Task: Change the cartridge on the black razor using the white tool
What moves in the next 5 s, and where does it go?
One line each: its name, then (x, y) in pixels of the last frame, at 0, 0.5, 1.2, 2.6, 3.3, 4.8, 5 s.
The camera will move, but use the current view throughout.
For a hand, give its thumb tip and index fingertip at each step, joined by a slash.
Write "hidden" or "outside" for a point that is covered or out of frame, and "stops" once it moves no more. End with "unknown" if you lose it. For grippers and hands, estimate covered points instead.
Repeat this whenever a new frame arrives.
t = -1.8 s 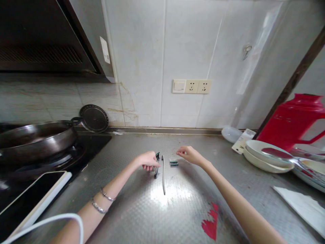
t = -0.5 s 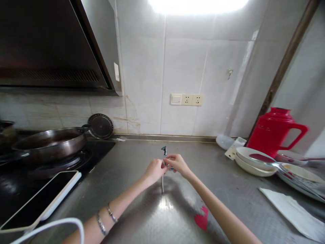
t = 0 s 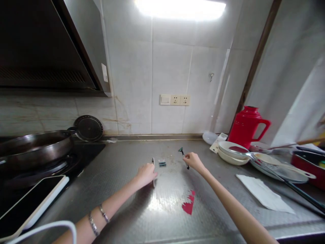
black and silver razor handle: (185, 160) (193, 166) hidden (194, 167) stops
white toothbrush: (154, 173) (155, 172) (165, 163) (202, 170) stops
clear case of teal razor cartridges: (162, 163) (162, 163) (162, 163) (162, 162) (162, 162) (201, 162) (209, 166)
black razor cartridge: (180, 150) (189, 157) hidden (189, 158) stops
left hand: (155, 173)/(153, 175) (155, 174)/(154, 175) (164, 170)/(164, 173) (161, 169)/(159, 154) (159, 167)/(159, 155) (165, 166)/(166, 157) (156, 165)/(158, 160)
right hand: (185, 159)/(184, 160) (194, 165)/(194, 169) (181, 161)/(181, 166) (200, 165)/(203, 171) (203, 163)/(207, 167) (205, 168)/(201, 160) (215, 170)/(209, 162)

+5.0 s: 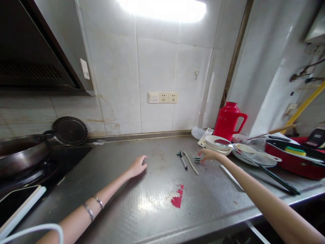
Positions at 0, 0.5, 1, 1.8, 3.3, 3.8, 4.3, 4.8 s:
left hand: (146, 163)/(148, 159) (145, 164)/(148, 164) (128, 164)/(130, 162) (122, 164)/(123, 160) (122, 165)/(123, 160) unknown

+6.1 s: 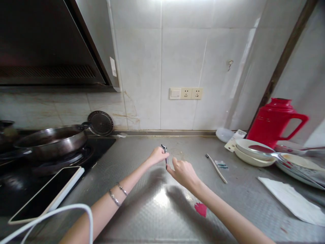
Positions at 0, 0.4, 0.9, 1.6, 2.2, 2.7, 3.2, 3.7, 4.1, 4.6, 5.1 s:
black and silver razor handle: (167, 158) (155, 157) stops
white toothbrush: (217, 169) (217, 169) (217, 169) (217, 168) (210, 161) (169, 160) stops
clear case of teal razor cartridges: (221, 165) (221, 165) (221, 165) (221, 165) (221, 165) (221, 165) (221, 165) (221, 165) (222, 164) (221, 164) (214, 160)
black razor cartridge: (164, 146) (153, 147) (155, 147) stops
left hand: (167, 155)/(164, 160) (156, 154)/(154, 157) (157, 155)/(155, 156) (157, 157)/(154, 159) (157, 158)/(156, 160) (156, 154)/(154, 160) (146, 150)/(145, 158) (140, 147)/(138, 153) (145, 147)/(144, 154) (148, 148)/(148, 155) (151, 153)/(151, 151)
right hand: (170, 165)/(175, 166) (206, 163)/(210, 168) (219, 167)/(225, 174) (217, 168)/(220, 172) (210, 165)/(212, 171) (171, 161)/(172, 162) (166, 159)/(168, 160) (213, 157)/(202, 148) (234, 169)/(217, 156) (229, 170)/(217, 156) (218, 164)/(211, 150)

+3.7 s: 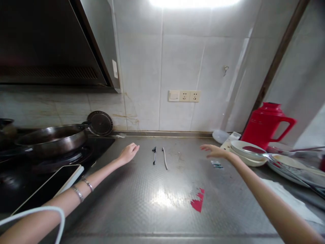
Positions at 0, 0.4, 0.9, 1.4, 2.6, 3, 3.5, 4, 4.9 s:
clear case of teal razor cartridges: (217, 165) (218, 163) (217, 164) (210, 160) (171, 167) (172, 158) (171, 155) stops
left hand: (140, 146)/(137, 153) (144, 147)/(144, 153) (147, 148)/(147, 154) (150, 153)/(150, 150) (169, 176)/(168, 164) (172, 165)/(169, 156) (172, 158)/(169, 154) (171, 159)/(168, 154) (139, 154)/(139, 148)
right hand: (210, 156)/(199, 149) (228, 168)/(213, 156) (224, 169)/(213, 156) (213, 164)/(207, 150) (176, 174)/(166, 153) (183, 164)/(179, 148) (194, 164)/(190, 152) (193, 166)/(188, 154) (190, 156)/(190, 152)

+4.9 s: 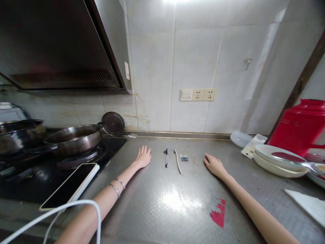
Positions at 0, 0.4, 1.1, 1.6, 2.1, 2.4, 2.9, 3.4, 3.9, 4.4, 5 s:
black and silver razor handle: (167, 159) (167, 159) (167, 159) (167, 159) (168, 157) (167, 157) (169, 145) (162, 147) (158, 147) (159, 150) (162, 149)
black razor cartridge: (166, 150) (166, 150) (166, 150) (166, 150) (166, 150) (166, 150) (165, 137) (163, 142) (162, 142) (162, 145) (165, 141)
left hand: (150, 155)/(150, 149) (150, 155)/(149, 151) (150, 155)/(149, 151) (149, 152)/(149, 149) (169, 156)/(165, 154) (167, 155)/(166, 154) (167, 142)/(168, 145) (162, 144)/(164, 144) (160, 142)/(162, 146) (160, 145)/(161, 148) (164, 142)/(165, 150)

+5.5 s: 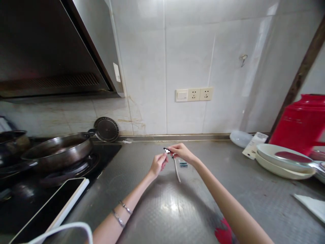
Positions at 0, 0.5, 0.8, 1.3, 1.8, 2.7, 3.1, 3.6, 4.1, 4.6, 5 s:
black and silver razor handle: (164, 159) (164, 158) (163, 158) (164, 158) (165, 159) (156, 145) (157, 146) (163, 148) (165, 151) (166, 153) (168, 150)
white toothbrush: (176, 168) (176, 168) (176, 168) (176, 168) (176, 168) (176, 168) (176, 168) (176, 168) (175, 165) (181, 149) (193, 133)
black razor cartridge: (167, 149) (166, 148) (166, 148) (167, 148) (168, 149) (164, 153) (162, 155) hidden hidden hidden hidden
left hand: (166, 153)/(167, 161) (166, 152)/(167, 161) (165, 152)/(167, 161) (166, 153)/(168, 161) (166, 154)/(168, 162) (156, 140)/(160, 144) (158, 140)/(162, 143) (169, 145)/(167, 145) (171, 150)/(166, 149) (172, 152)/(166, 150) (175, 150)/(173, 149)

